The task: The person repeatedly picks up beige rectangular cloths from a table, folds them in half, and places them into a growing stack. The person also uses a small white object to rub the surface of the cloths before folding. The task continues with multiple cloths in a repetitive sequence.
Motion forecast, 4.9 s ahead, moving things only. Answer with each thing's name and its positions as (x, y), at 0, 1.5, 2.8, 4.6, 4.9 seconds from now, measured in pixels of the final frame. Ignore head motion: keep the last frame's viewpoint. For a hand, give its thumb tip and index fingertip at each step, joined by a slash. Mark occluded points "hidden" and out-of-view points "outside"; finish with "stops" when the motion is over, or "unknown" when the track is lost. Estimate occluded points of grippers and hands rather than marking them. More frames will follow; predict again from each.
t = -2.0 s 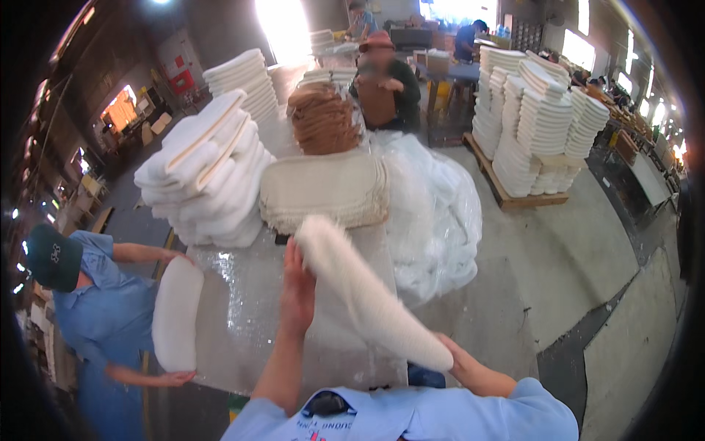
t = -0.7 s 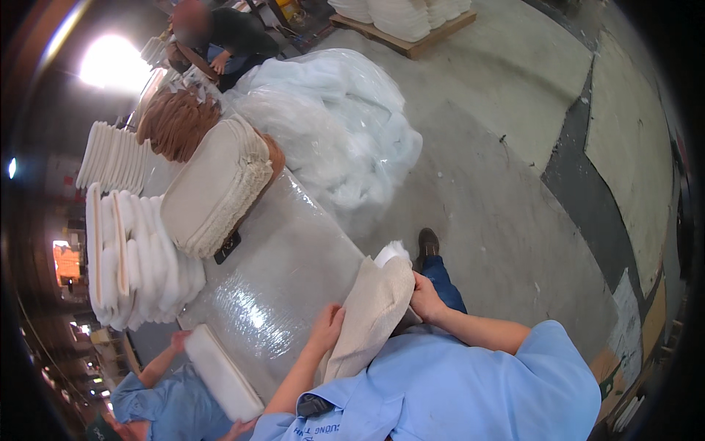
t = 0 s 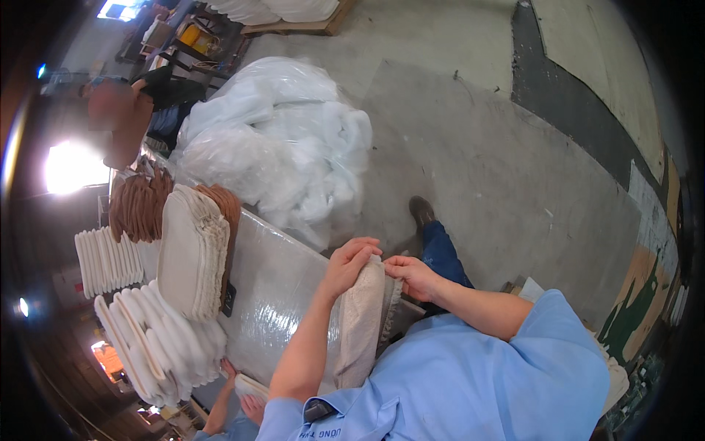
beige fabric-covered cushion: (361, 320) (378, 317) (421, 301) (385, 320) (377, 316)
left hand: (369, 250)/(377, 253) (405, 254)/(398, 256) (395, 237)/(395, 244) (345, 308)/(343, 302) (344, 312)/(347, 311)
right hand: (385, 263)/(381, 266) (414, 239)/(392, 251) (400, 226)/(399, 242) (367, 286)/(363, 273) (348, 287)/(357, 272)

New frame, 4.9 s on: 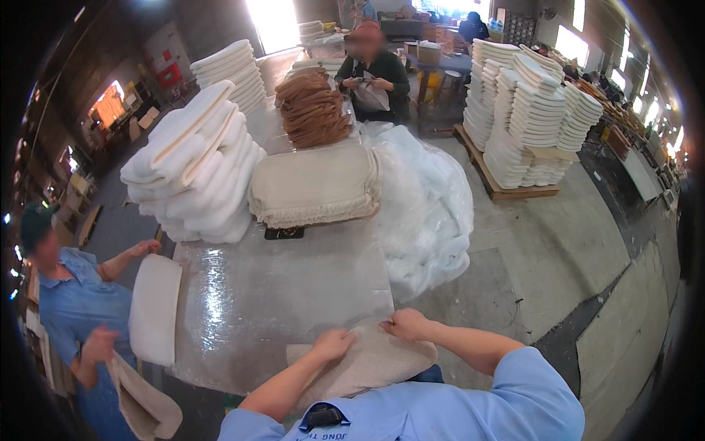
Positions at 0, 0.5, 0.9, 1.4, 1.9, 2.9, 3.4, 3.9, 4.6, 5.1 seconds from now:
beige fabric-covered cushion: (369, 364) (370, 362) (369, 366) (356, 364) (332, 328) (385, 348) (380, 364) stops
left hand: (357, 338)/(350, 340) (355, 320)/(347, 325) (352, 330)/(341, 334) (295, 348)/(288, 343) (300, 349)/(278, 332) (357, 326)/(349, 329) (347, 344)/(344, 347) (349, 345)/(341, 358) (341, 350)/(335, 359) (335, 351)/(331, 362)
right hand: (383, 328)/(391, 328) (385, 320)/(389, 320) (386, 318)/(392, 318) (389, 324)/(388, 309) (381, 352)/(372, 323) (410, 351)/(407, 345) (381, 318)/(379, 321) (351, 338)/(351, 336) (350, 336)/(349, 332) (365, 327)/(369, 325)

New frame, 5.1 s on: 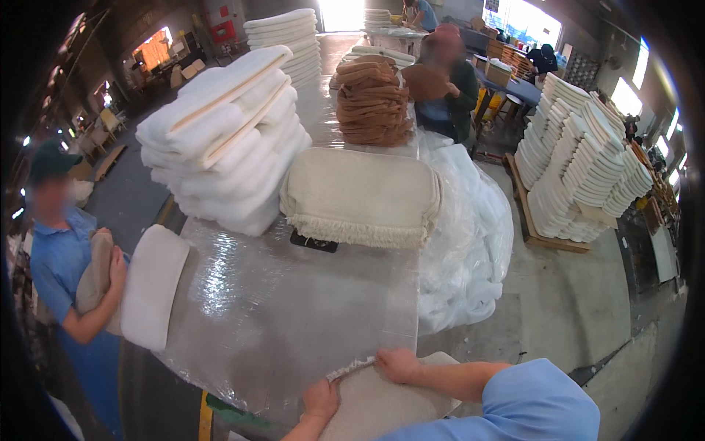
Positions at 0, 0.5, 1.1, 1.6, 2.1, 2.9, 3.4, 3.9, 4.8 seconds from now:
beige fabric-covered cushion: (380, 402) (381, 398) (383, 404) (386, 413) (386, 409) (385, 405) (369, 388) (359, 374) (383, 380)
left hand: (338, 379)/(330, 387) (316, 376)/(309, 373) (320, 420)/(309, 425) (316, 413)/(316, 430) (309, 408)/(304, 414) (345, 409)/(335, 391) (293, 404)/(293, 393) (292, 390)/(292, 388) (385, 417)/(378, 378)
right hand: (377, 362)/(381, 359) (398, 346)/(393, 324) (446, 356)/(449, 357) (439, 356)/(448, 362) (426, 357)/(437, 364) (416, 373)/(411, 358) (445, 330)/(425, 339) (428, 314)/(408, 321) (437, 350)/(421, 350)

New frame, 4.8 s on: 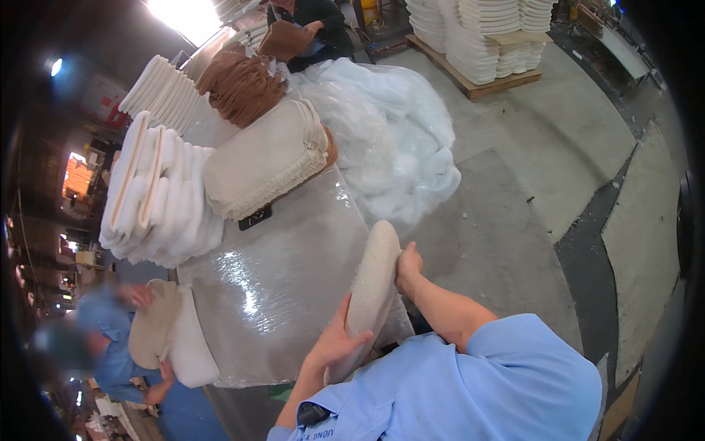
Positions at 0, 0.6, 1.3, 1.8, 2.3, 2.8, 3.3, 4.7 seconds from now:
beige fabric-covered cushion: (369, 295) (391, 304) (396, 325) (391, 321) (397, 328) (383, 322) (399, 311) (376, 291)
left hand: (369, 329)/(351, 295) (380, 274)/(388, 262) (402, 316)/(406, 295) (413, 270)/(402, 277) (420, 274)/(415, 288) (408, 272)/(411, 287) (423, 259)/(435, 272) (288, 283)/(306, 273)
right hand: (412, 243)/(402, 250) (425, 252)/(405, 260) (430, 285)/(409, 291) (431, 280)/(413, 280) (425, 285)/(417, 287) (418, 276)/(408, 282) (429, 272)/(421, 276) (450, 270)/(436, 281)

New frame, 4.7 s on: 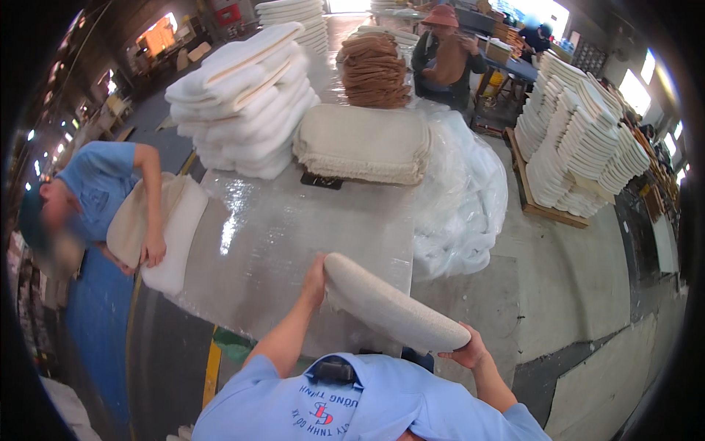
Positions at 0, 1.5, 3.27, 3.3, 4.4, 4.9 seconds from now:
beige fabric-covered cushion: (391, 305) (389, 350) (379, 362) (379, 362) (372, 347) (367, 353)
left hand: (318, 253)/(338, 256) (385, 341)/(389, 333) (412, 340)/(402, 337) (413, 339)/(403, 336) (334, 337)/(339, 329) (350, 326)/(354, 312)
right hand: (458, 323)/(440, 326) (389, 372)/(381, 360) (415, 339)/(410, 341) (414, 338)/(410, 341) (418, 351)/(405, 346) (408, 328)/(412, 326)

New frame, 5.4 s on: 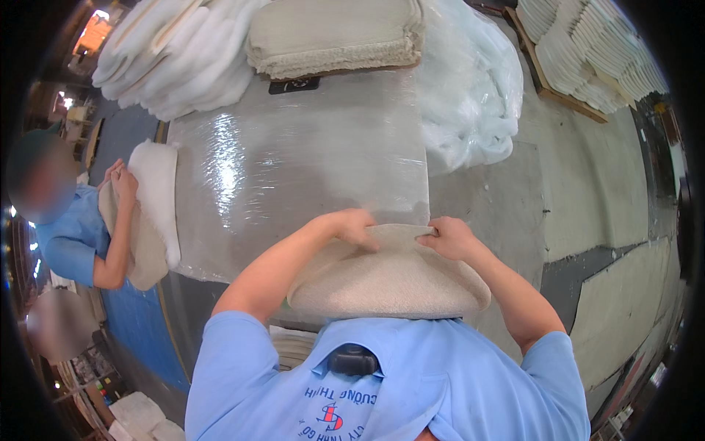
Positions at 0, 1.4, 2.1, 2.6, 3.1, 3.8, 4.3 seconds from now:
beige fabric-covered cushion: (391, 276) (380, 266) (385, 236) (376, 224) (363, 249) (362, 240) (382, 217)
left hand: (378, 242)/(373, 234) (335, 242)/(330, 227) (353, 248)/(346, 218) (392, 258)/(390, 229) (282, 229)/(285, 217) (266, 211)/(288, 194) (211, 175)/(287, 113)
right hand: (423, 232)/(430, 229) (436, 235)/(434, 209) (414, 254)/(425, 224) (417, 245)/(432, 209) (418, 282)/(416, 234) (425, 288)/(421, 245) (414, 264)/(446, 202)

